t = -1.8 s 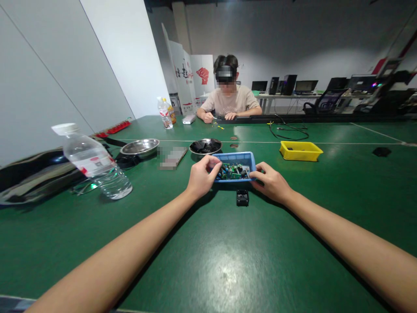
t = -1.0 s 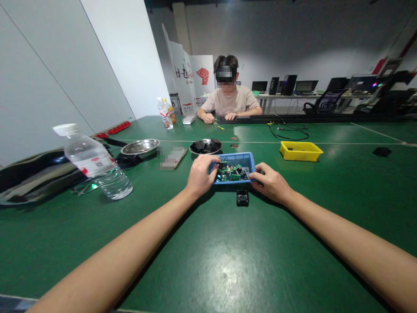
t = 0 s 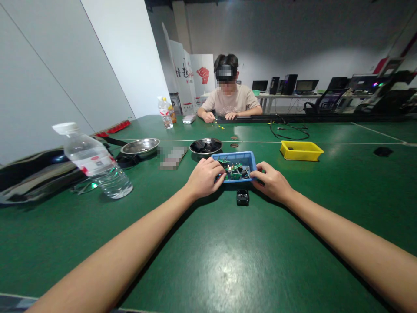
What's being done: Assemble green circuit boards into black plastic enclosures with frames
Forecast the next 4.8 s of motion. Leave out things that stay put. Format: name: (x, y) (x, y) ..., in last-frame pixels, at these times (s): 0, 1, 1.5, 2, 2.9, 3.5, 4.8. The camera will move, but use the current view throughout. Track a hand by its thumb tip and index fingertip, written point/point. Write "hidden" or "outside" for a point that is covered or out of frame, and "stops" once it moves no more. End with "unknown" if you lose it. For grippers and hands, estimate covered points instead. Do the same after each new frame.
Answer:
blue plastic tray: (233, 168) (234, 168) (234, 167) (233, 167) (232, 168) (233, 167) (253, 154)
small green circuit board: hidden hidden hidden hidden hidden (228, 168) (235, 175)
left hand: (226, 174)/(222, 177) (221, 166)/(221, 169) (228, 175)/(225, 170) (224, 176)/(227, 174) (226, 173)/(230, 174) (227, 172)/(227, 173) (234, 182)/(232, 182)
right hand: (253, 180)/(250, 179) (253, 180)/(249, 178) (253, 179)/(249, 179) (253, 179)/(249, 179) (252, 180)/(247, 179) (253, 179)/(247, 178) (266, 168)/(263, 154)

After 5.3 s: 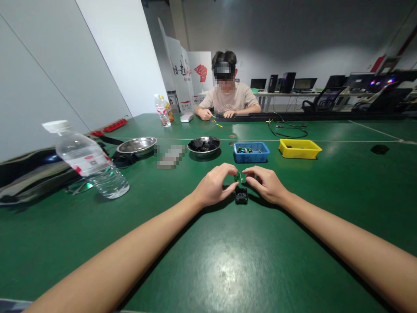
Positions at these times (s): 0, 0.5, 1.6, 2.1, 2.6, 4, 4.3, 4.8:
yellow plastic tray: (300, 149) (300, 149) (300, 149) (300, 149) (300, 149) (301, 148) (300, 150) (271, 148)
small green circuit board: (240, 177) (245, 175) (255, 193) (252, 190) (253, 192) stops
left hand: (237, 183)/(237, 177) (245, 193)/(243, 181) (241, 201)/(240, 190) (241, 201)/(240, 191) (241, 201)/(240, 190) (231, 188)/(233, 187) (231, 188)/(233, 187) (227, 174)/(228, 171)
right hand: (246, 178)/(242, 175) (248, 176)/(246, 178) (260, 194)/(258, 195) (260, 191)/(254, 187) (259, 196)/(257, 197) (292, 158)/(297, 152) (290, 160)/(300, 157) (272, 165)/(282, 159)

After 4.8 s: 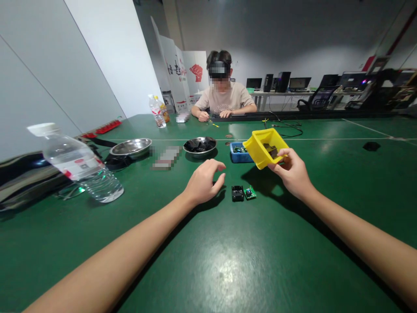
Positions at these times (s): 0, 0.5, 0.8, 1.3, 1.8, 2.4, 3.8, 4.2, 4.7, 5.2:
yellow plastic tray: (266, 148) (258, 162) (252, 173) (249, 181) (250, 178) (243, 188) (265, 161) (260, 164) (257, 169) (256, 169)
black plastic cover: hidden hidden hidden hidden hidden (241, 183) (215, 179) (207, 176) stops
left hand: (223, 175)/(225, 171) (232, 185)/(236, 173) (241, 198)/(248, 186) (241, 199)/(244, 192) (239, 186)/(240, 183) (244, 195)/(247, 190) (213, 167)/(215, 168) (215, 165)/(216, 162) (244, 198)/(241, 183) (231, 182)/(239, 177)
right hand: (268, 165)/(278, 158) (260, 187)/(267, 177) (255, 202)/(260, 191) (251, 210)/(256, 197) (253, 206)/(257, 195) (247, 214)/(249, 202) (264, 182)/(271, 173) (263, 187)/(268, 178) (258, 195)/(263, 185) (258, 195)/(263, 185)

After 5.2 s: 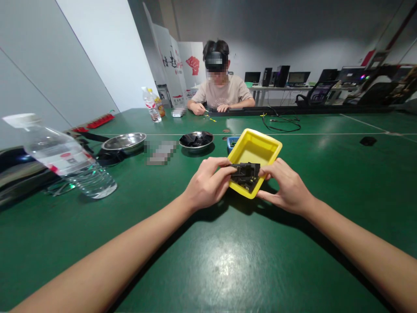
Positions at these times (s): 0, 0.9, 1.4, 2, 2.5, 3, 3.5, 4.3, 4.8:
yellow plastic tray: (253, 163) (301, 144) stops
black rectangular frame: (243, 170) (219, 161) (229, 164) (239, 173) (255, 163) stops
left hand: (227, 177)/(235, 172) (222, 168)/(219, 160) (225, 174)/(224, 165) (233, 185)/(235, 175) (233, 194)/(231, 186) (230, 193)/(231, 184) (230, 193)/(230, 183) (231, 194)/(231, 182) (235, 203)/(229, 186)
right hand: (255, 190)/(260, 180) (289, 149)/(299, 146) (272, 153)/(271, 149) (243, 178)/(240, 173) (260, 167)/(259, 166) (250, 174)/(248, 171) (241, 191)/(241, 184) stops

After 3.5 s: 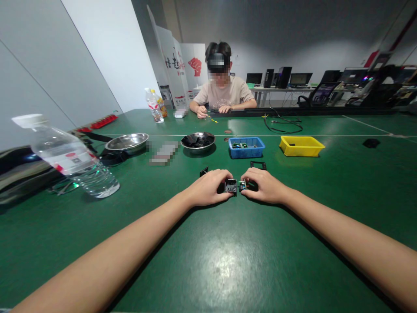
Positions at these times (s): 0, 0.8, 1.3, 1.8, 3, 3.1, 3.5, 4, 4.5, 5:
black plastic cover: (204, 171) (204, 171) (204, 171) (204, 171) (209, 173) (211, 173) (230, 191) (236, 185) (275, 170) (269, 170)
left hand: (231, 194)/(231, 184) (232, 195)/(232, 183) (236, 204)/(230, 187) (234, 199)/(230, 187) (210, 163)/(207, 168) (213, 162)/(209, 166) (233, 171)/(229, 177) (234, 174)/(230, 180) (234, 198)/(232, 182) (232, 192)/(231, 183)
right hand: (243, 192)/(242, 185) (244, 190)/(242, 185) (243, 190)/(242, 184) (242, 191)/(241, 184) (245, 180)/(242, 177) (246, 180)/(242, 174) (234, 201)/(230, 190) (244, 184)/(242, 184) (279, 165)/(280, 170) (273, 166)/(274, 169)

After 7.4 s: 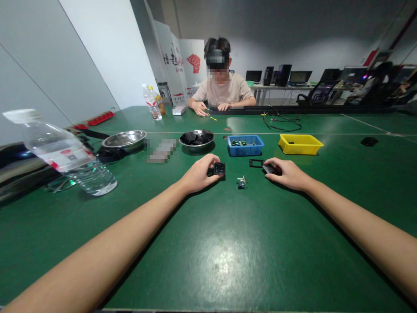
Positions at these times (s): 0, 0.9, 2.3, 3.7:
black rectangular frame: (256, 163) (256, 163) (255, 163) (263, 177)
right hand: (266, 175)/(263, 167) (271, 171)/(274, 162) (261, 174)/(255, 172) (265, 168)/(261, 170)

